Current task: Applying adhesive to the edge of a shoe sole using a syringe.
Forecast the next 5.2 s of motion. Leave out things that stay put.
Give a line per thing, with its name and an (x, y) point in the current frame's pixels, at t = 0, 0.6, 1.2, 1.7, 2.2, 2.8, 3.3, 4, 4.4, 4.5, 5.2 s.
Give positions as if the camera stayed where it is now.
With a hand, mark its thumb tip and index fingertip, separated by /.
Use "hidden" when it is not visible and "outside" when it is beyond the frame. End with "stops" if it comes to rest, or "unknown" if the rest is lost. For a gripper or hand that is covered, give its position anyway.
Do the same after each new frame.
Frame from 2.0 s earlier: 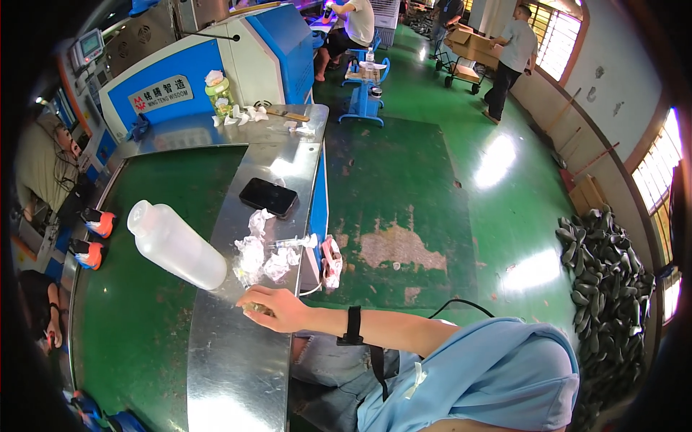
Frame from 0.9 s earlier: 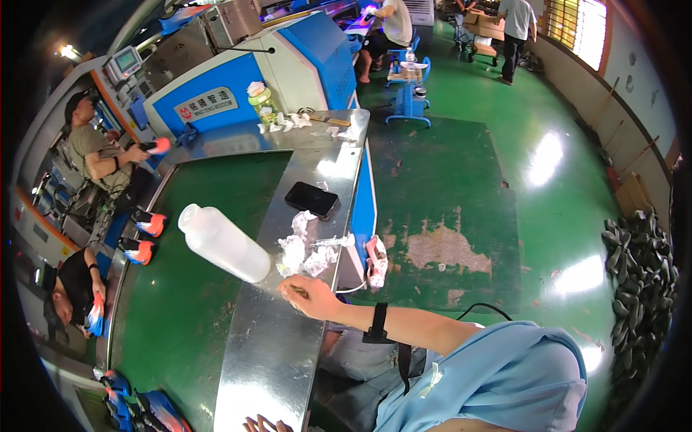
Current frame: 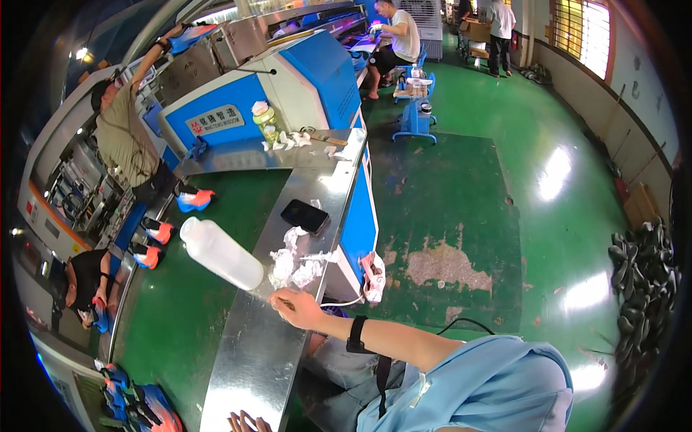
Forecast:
left hand: (261, 423)/(243, 415) (265, 422)/(245, 414) (261, 427)/(244, 418) (263, 428)/(244, 420) (261, 425)/(243, 417) (262, 425)/(244, 419) outside/(123, 401) unknown
right hand: (275, 304)/(272, 301) (280, 299)/(276, 299) (289, 294)/(282, 297) (290, 285)/(283, 291) (291, 286)/(284, 294) (292, 290)/(285, 297) (293, 286)/(286, 293) (290, 288)/(283, 296) (292, 288)/(285, 295) (292, 287)/(285, 294) (290, 289)/(282, 288)

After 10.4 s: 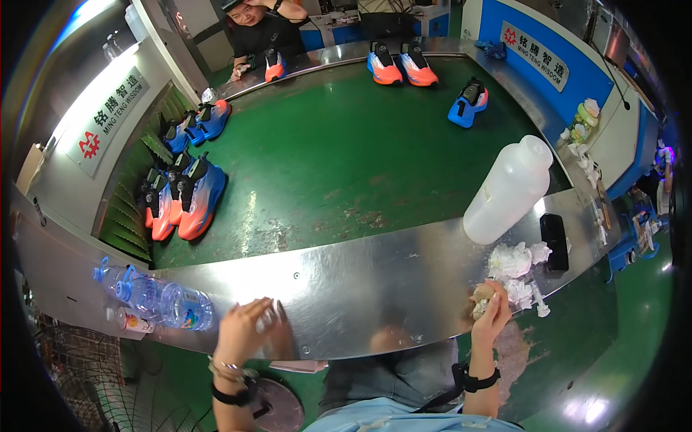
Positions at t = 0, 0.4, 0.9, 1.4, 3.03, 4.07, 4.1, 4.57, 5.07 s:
glue syringe with padded grip: (481, 299) (480, 300) (484, 290) (484, 287) (494, 309) (432, 353) (435, 352) (400, 335) (371, 327)
orange and blue sneaker: (468, 103) (468, 103) (481, 104) (471, 110) (359, 274) (334, 343) (336, 340) (312, 315) (294, 307)
orange and blue sneaker: (417, 65) (417, 65) (417, 65) (429, 70) (472, 157) (472, 157) (472, 157) (472, 157) hidden
left hand: (276, 323)/(270, 303) (335, 127)/(330, 112) (483, 99)/(467, 69) (453, 112)/(443, 84) (363, 201)/(354, 194) (358, 380)/(338, 287) (356, 381)/(337, 287) (314, 341)/(277, 241) (255, 290)/(234, 223)
right hand: (496, 294)/(488, 283) (490, 297)/(485, 285) (476, 313)/(477, 300) (476, 311)/(477, 297) (512, 300)/(497, 288) (525, 362)/(512, 382) (526, 359)/(514, 379) (482, 349)/(462, 366) (447, 318)/(419, 329)

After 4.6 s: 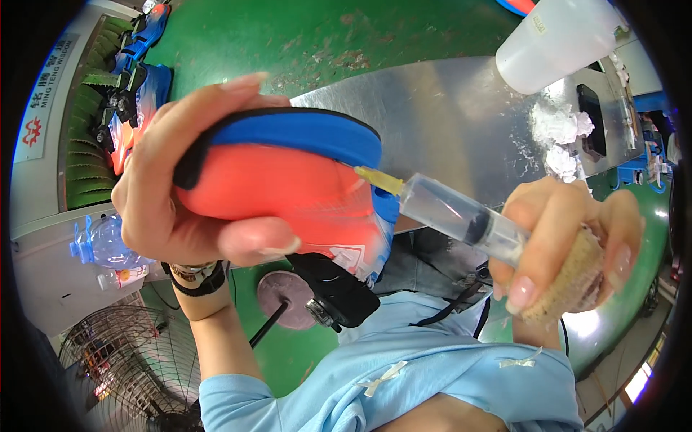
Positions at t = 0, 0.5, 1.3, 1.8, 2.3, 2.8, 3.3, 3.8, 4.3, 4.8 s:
glue syringe with padded grip: (476, 225) (405, 205) (425, 218) (415, 180) (405, 197) (417, 229) (488, 277) (511, 258) (500, 246) (531, 224)
orange and blue sneaker: (297, 200) (268, 191) (269, 187) (274, 166) (305, 206) (325, 214) (354, 208) (377, 179) (385, 138) (353, 109)
left hand: (305, 266)/(202, 75) (176, 183)/(153, 91) (160, 114)/(178, 91) (189, 172)/(201, 176) (281, 289)/(283, 272) (333, 303)/(335, 266) (373, 262)/(401, 215) (409, 208)/(432, 168) (415, 151)/(432, 134) (393, 122)/(411, 125)
right hand: (629, 271)/(600, 300) (535, 191)/(493, 208) (516, 201)/(447, 188) (487, 162)/(422, 152) (476, 175)/(419, 168) (493, 200)/(441, 213) (528, 293)/(528, 268) (600, 321)/(567, 288) (557, 340)/(506, 299) (549, 304)/(529, 258)

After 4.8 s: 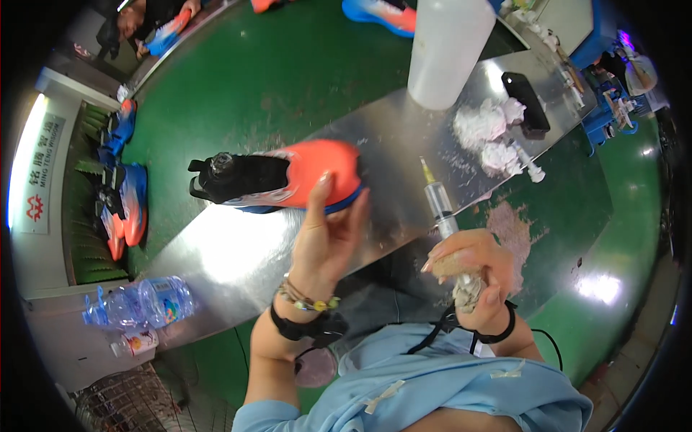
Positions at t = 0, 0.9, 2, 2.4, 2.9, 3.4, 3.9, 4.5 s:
glue syringe with padded grip: (446, 221) (533, 208) (455, 161) (448, 156) (450, 156) (454, 147) stops
orange and blue sneaker: (281, 176) (158, 159) stops
orange and blue sneaker: (381, 13) (381, 13) (381, 13) (381, 13) (381, 13) (381, 13) (381, 13) (338, 3)
left hand: (317, 177)/(338, 174) (239, 260)/(231, 238) (271, 274)/(256, 254) (269, 274)/(255, 254) (269, 275)/(256, 254) (262, 277)/(252, 255) (299, 114)/(297, 96) (394, 35)/(392, 40)
right hand: (492, 287)/(457, 252) (551, 304)/(521, 259) (449, 182)/(444, 158) (442, 185)/(436, 163) (443, 187)/(437, 164) (444, 184)/(440, 163) (446, 184)/(442, 164) (451, 191)/(449, 168)

